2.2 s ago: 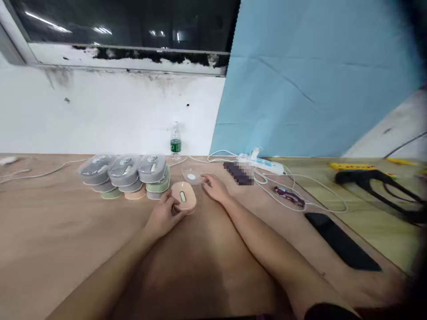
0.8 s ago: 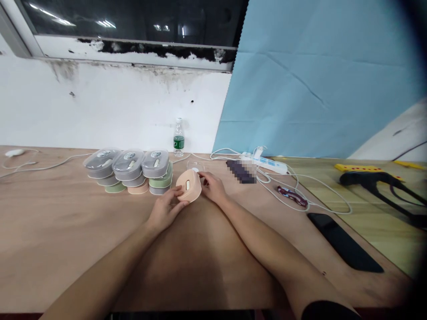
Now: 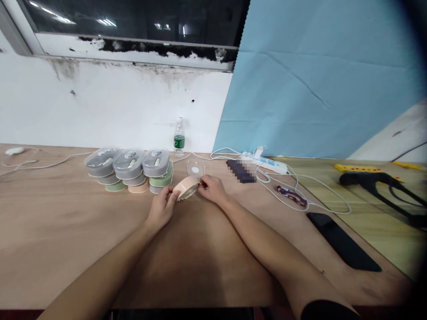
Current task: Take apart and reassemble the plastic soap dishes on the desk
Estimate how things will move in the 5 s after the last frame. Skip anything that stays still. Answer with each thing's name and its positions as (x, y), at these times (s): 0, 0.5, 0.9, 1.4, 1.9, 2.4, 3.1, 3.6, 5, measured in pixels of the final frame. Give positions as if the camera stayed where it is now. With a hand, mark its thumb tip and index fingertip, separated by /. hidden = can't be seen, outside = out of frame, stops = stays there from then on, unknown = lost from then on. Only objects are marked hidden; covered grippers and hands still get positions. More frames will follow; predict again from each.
peach soap dish shell: (186, 187) (184, 187) (182, 184) (183, 193) (184, 202) (184, 204) (185, 204) (189, 204) (214, 172)
cream soap dish tray: (189, 191) (188, 192) (190, 195) (223, 161) (213, 171) (216, 170) (217, 169) (221, 169) (227, 170)
left hand: (178, 192)/(178, 194) (174, 188)/(176, 195) (172, 187)/(174, 194) (165, 185)/(169, 196) (165, 185)/(172, 191) (165, 185)/(173, 191) (166, 186)/(173, 192) (174, 189)/(176, 189) (185, 202)/(186, 199)
right hand: (201, 186)/(201, 186) (201, 187)/(200, 186) (201, 189)/(202, 188) (229, 170)/(232, 166) (223, 175)/(222, 171) (226, 173)/(225, 171) (216, 176)/(215, 173) (216, 175)/(215, 171) (215, 179)/(220, 182)

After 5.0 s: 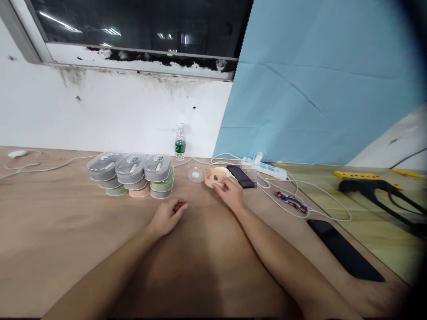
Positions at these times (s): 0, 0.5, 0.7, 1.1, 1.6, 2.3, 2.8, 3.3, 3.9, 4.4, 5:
peach soap dish shell: (215, 177) (219, 177) (216, 175) (211, 176) (210, 176) (206, 175) stops
gray soap dish shell: (157, 170) (157, 170) (157, 170) (157, 170) (157, 170) (170, 172) (199, 204) (193, 201) (197, 218) stops
clear soap dish lid: (157, 163) (157, 163) (157, 163) (157, 163) (157, 163) (170, 165) (199, 197) (193, 196) (187, 190) (197, 169) (189, 172)
left hand: (186, 207)/(187, 204) (205, 194)/(199, 178) (202, 194)/(195, 180) (200, 195)/(191, 180) (208, 194)/(208, 181) (174, 182)/(178, 170) (192, 218)/(201, 207) (191, 212)/(186, 190) (174, 189)/(175, 190) (196, 216)/(191, 192) (196, 220)/(196, 205)
right hand: (215, 184)/(220, 187) (214, 184)/(219, 187) (213, 185)/(216, 186) (214, 185)/(210, 182) (212, 185)/(211, 182) (212, 185)/(210, 182) (207, 194)/(203, 186) (199, 208)/(196, 189) (206, 196)/(198, 189) (206, 186)/(203, 181) (190, 183)/(189, 180)

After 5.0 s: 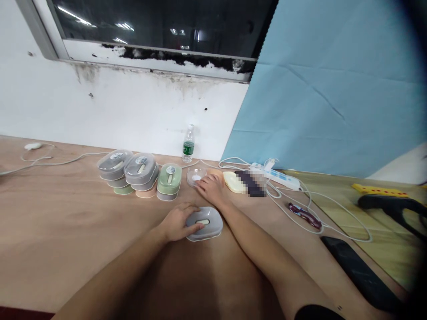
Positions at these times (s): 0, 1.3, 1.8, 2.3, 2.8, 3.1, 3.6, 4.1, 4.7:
gray soap dish shell: (204, 223) (196, 199) (201, 189) (221, 177) (217, 176) stops
cream soap dish tray: (204, 222) (205, 225) (205, 225) (208, 228) (208, 227) (207, 228) (209, 226) (206, 214) (202, 202)
left hand: (202, 227)/(202, 210) (193, 211)/(194, 199) (176, 201)/(193, 196) (204, 223)/(204, 212) (206, 232)/(205, 215) (206, 232)/(206, 216) (205, 254)/(210, 216) (204, 228)/(204, 209) (186, 208)/(194, 202)
right hand: (197, 186)/(195, 183) (214, 202)/(213, 194) (215, 196)/(210, 192) (220, 185)/(220, 184) (221, 186)/(220, 180) (219, 185)/(220, 183) (218, 185)/(217, 182) (222, 186)/(220, 180) (218, 196)/(215, 192)

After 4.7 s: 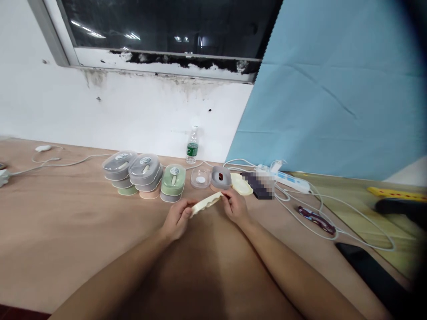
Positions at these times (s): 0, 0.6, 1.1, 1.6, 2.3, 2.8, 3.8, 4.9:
cream soap dish tray: (206, 204) (242, 181) (239, 181) stops
left hand: (190, 210)/(198, 205) (199, 215)/(200, 206) (197, 214)/(199, 206) (182, 198)/(182, 189) (180, 195)/(178, 179) (179, 194)/(176, 182) stops
right hand: (223, 198)/(219, 194) (251, 187)/(258, 181) (243, 184)/(245, 181) (238, 186)/(240, 183) (240, 188)/(238, 187) (236, 187)/(237, 182) (240, 188)/(236, 186) (235, 189)/(231, 186)

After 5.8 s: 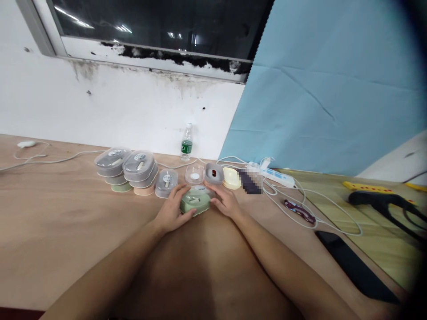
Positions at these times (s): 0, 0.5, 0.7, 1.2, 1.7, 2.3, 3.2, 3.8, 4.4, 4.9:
green soap dish shell: (196, 203) (196, 204) (197, 206) (195, 209) (196, 211) (196, 210) (186, 188) (188, 189) stops
clear soap dish lid: (197, 194) (198, 175) (198, 173) stops
cream soap dish tray: hidden (196, 204) (196, 206) (194, 209) (195, 210) (195, 210) (193, 198) (247, 166) (232, 175) (233, 173)
left hand: (193, 210)/(191, 189) (195, 215)/(182, 179) (195, 223)/(192, 186) (196, 228)/(197, 204) (197, 224)/(196, 207) (195, 239)/(199, 206) (186, 202)/(187, 189) (186, 207)/(188, 196) (188, 210)/(189, 198) (189, 210)/(189, 199)
right hand: (210, 200)/(205, 187) (212, 179)/(209, 179) (208, 176)/(212, 168) (196, 178)/(196, 177) (198, 181)/(196, 179) (203, 183)/(202, 174) (203, 189)/(201, 188) (248, 176)/(251, 175) (244, 180)/(242, 178) (242, 180)/(241, 178)

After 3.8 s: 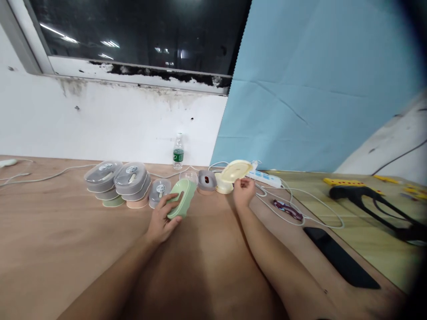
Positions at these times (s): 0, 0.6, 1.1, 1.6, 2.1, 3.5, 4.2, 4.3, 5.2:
green soap dish shell: (181, 198) (183, 201) (184, 201) (184, 202) (186, 202) (209, 171) (207, 177) stops
cream soap dish tray: (237, 171) (224, 180) stops
gray soap dish with clear lid: (159, 192) (159, 192) (159, 192) (159, 192) (159, 192) (159, 192) (165, 197) (165, 197) (173, 197)
left hand: (181, 216)/(182, 205) (183, 219)/(183, 207) (184, 220)/(184, 208) (183, 220)/(184, 209) (182, 221)/(185, 210) (175, 205)/(171, 192) (176, 209)/(166, 194) (176, 209)/(165, 193) (178, 208)/(167, 189)
right hand: (239, 180)/(241, 179) (235, 184)/(234, 182) (233, 184)/(233, 182) (234, 185)/(235, 181) (235, 184)/(237, 179) (215, 184)/(213, 180) (209, 186)/(206, 181) (210, 186)/(206, 181) (198, 198)/(192, 191)

